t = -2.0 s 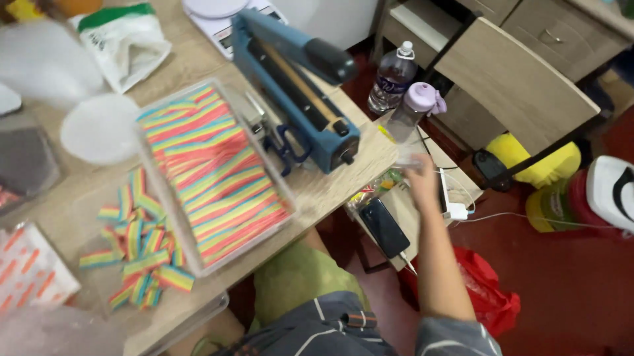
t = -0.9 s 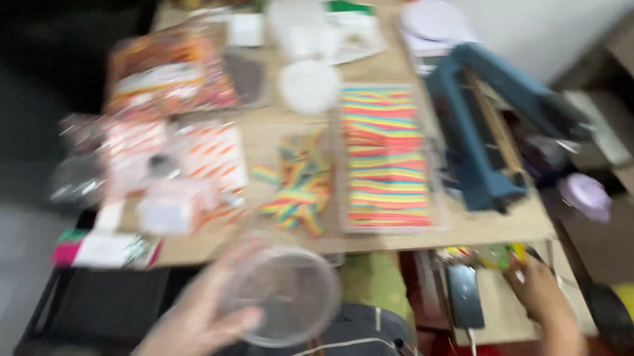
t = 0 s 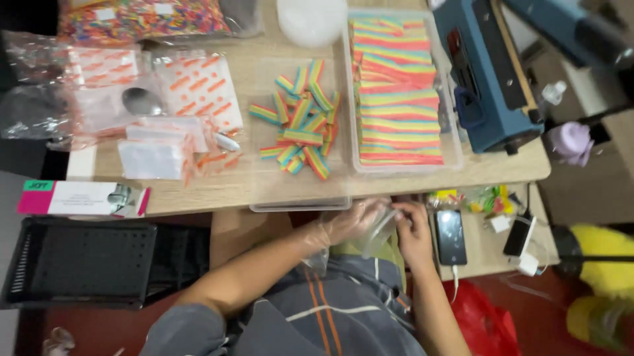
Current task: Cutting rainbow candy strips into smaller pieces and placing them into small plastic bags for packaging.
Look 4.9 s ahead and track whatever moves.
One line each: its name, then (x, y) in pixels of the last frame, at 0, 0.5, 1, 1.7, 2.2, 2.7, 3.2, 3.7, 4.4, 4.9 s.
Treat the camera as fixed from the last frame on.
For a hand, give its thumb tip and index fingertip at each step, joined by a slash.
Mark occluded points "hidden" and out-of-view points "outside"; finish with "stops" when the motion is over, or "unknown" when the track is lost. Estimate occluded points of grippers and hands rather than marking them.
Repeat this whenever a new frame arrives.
clear round plastic cup: (372, 227) (379, 232) (380, 235) (378, 238) (378, 239) (382, 224) (373, 236) (371, 238) (372, 243) (372, 232)
clear round plastic cup: (377, 230) (382, 234) (384, 238) (383, 243) (383, 244) (386, 226) (377, 240) (375, 244) (376, 248) (376, 237)
left hand: (380, 217)/(389, 203) (385, 214)/(388, 202) (394, 222)/(397, 216) (384, 226)/(389, 218) (380, 228)/(385, 225) (395, 218)/(408, 214) (385, 232)/(392, 222) (378, 233)/(390, 223) (383, 229)/(397, 219) (389, 218)/(393, 212)
right hand: (399, 217)/(396, 209) (396, 223)/(396, 216) (391, 242)/(394, 230) (399, 243)/(403, 230) (396, 240)/(406, 229) (398, 236)/(397, 235) (385, 242)/(392, 239) (391, 240)/(397, 234) (398, 240)/(404, 235) (385, 230)/(393, 225)

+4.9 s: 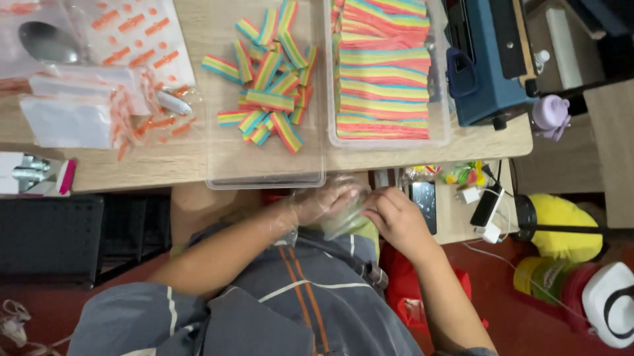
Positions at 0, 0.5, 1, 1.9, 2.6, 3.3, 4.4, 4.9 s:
clear round plastic cup: (345, 212) (344, 214) (345, 214) (342, 216) (344, 203) (340, 203) (358, 253) (288, 271)
clear round plastic cup: (349, 217) (347, 219) (348, 220) (346, 223) (348, 207) (344, 208) (366, 267) (394, 349)
left hand: (363, 196)/(367, 189) (371, 200)/(375, 189) (365, 201)/(368, 198) (350, 197)/(362, 194) (326, 179)/(350, 176) (356, 188)/(362, 174) (344, 279)/(366, 218) (223, 268)/(307, 199)
right hand: (358, 211)/(366, 206) (354, 220)/(355, 217) (364, 217)/(368, 213) (362, 216)/(372, 209) (363, 200)/(369, 193) (367, 200)/(375, 193) (402, 247)/(403, 240) (403, 298)/(411, 301)

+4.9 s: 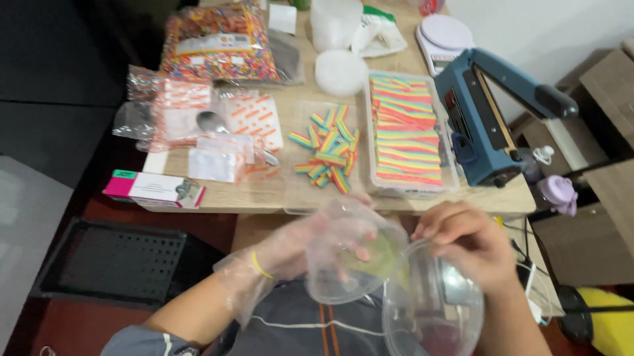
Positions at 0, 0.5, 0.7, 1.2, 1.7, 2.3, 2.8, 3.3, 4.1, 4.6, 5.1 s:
clear round plastic cup: (352, 252) (225, 134) (213, 119) (297, 77) (284, 84) stops
clear round plastic cup: (432, 302) (338, 20) stops
cut rainbow candy piece: (340, 180) (340, 180) (340, 180) (340, 180) (340, 180) (345, 186) (317, 141) (290, 95) stops
left hand: (326, 218)/(367, 201) (167, 142)/(211, 112) (152, 128)/(198, 99) (206, 91)/(200, 58) (303, 143)/(305, 140) (341, 170)/(338, 164) (349, 158)/(348, 161) (294, 72)/(285, 65) (346, 117)/(345, 118) (337, 133)/(349, 135) (335, 140)/(345, 136)
right hand: (433, 247)/(438, 243) (362, 61)/(366, 54) (345, 76)/(345, 63) (337, 94)/(335, 86) (333, 113)/(320, 92) (512, 219)/(498, 211) (503, 209)/(492, 203) (498, 209)/(489, 202) (485, 211)/(479, 204) stops

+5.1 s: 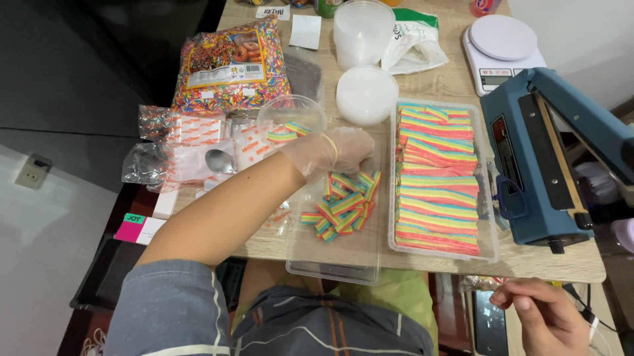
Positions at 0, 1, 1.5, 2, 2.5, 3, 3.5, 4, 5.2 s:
cut rainbow candy piece: hidden hidden (360, 154) (362, 136) (364, 114) (328, 121) (292, 128) (292, 128) hidden
left hand: (350, 177)/(361, 172) (347, 141)/(353, 142) (355, 149)/(356, 142) (354, 151)/(358, 147) (362, 121)/(364, 120) (313, 108)/(318, 100) (335, 154)/(333, 158) (334, 180)/(339, 178) (310, 181)/(321, 175)
right hand: (520, 296)/(511, 284) (514, 294)/(505, 281) (512, 293)/(503, 283) (512, 294)/(502, 284) (512, 294)/(502, 284) (503, 294)/(494, 283) (507, 298)/(498, 288) (500, 294)/(492, 284) (498, 294)/(489, 284)

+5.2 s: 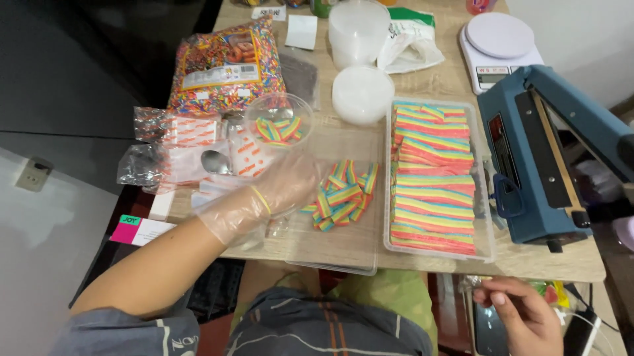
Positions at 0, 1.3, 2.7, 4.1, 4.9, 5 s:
left hand: (306, 181)/(317, 175) (321, 192)/(334, 181) (343, 154)/(337, 157) (328, 137)/(333, 149) (279, 112)/(285, 104) (296, 116)/(303, 112)
right hand: (497, 293)/(487, 284) (493, 292)/(485, 283) (493, 289)/(484, 279) (482, 279)/(472, 271) (486, 285)/(477, 277) (485, 286)/(476, 278)

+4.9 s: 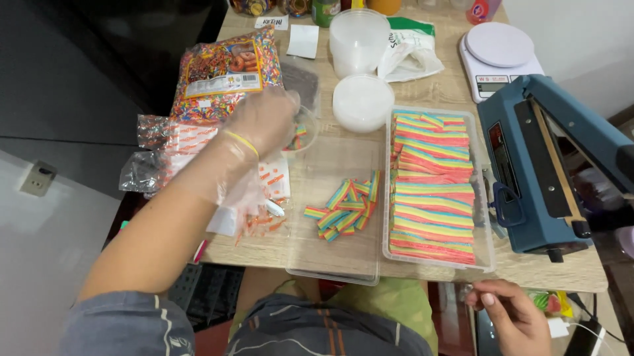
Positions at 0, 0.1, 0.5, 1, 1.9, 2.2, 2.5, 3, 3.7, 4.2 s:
cut rainbow candy piece: (339, 194) (339, 194) (337, 194) (332, 151) (281, 131) (281, 131) (281, 131) (281, 131) hidden hidden
left hand: (282, 120)/(287, 113) (298, 125)/(306, 120) (341, 191)/(344, 181) (320, 145)/(316, 142) (345, 171)/(342, 169) (337, 183)/(340, 178) (376, 192)/(359, 178) (338, 193)/(324, 185) (283, 119)/(278, 119) (358, 195)/(349, 184)

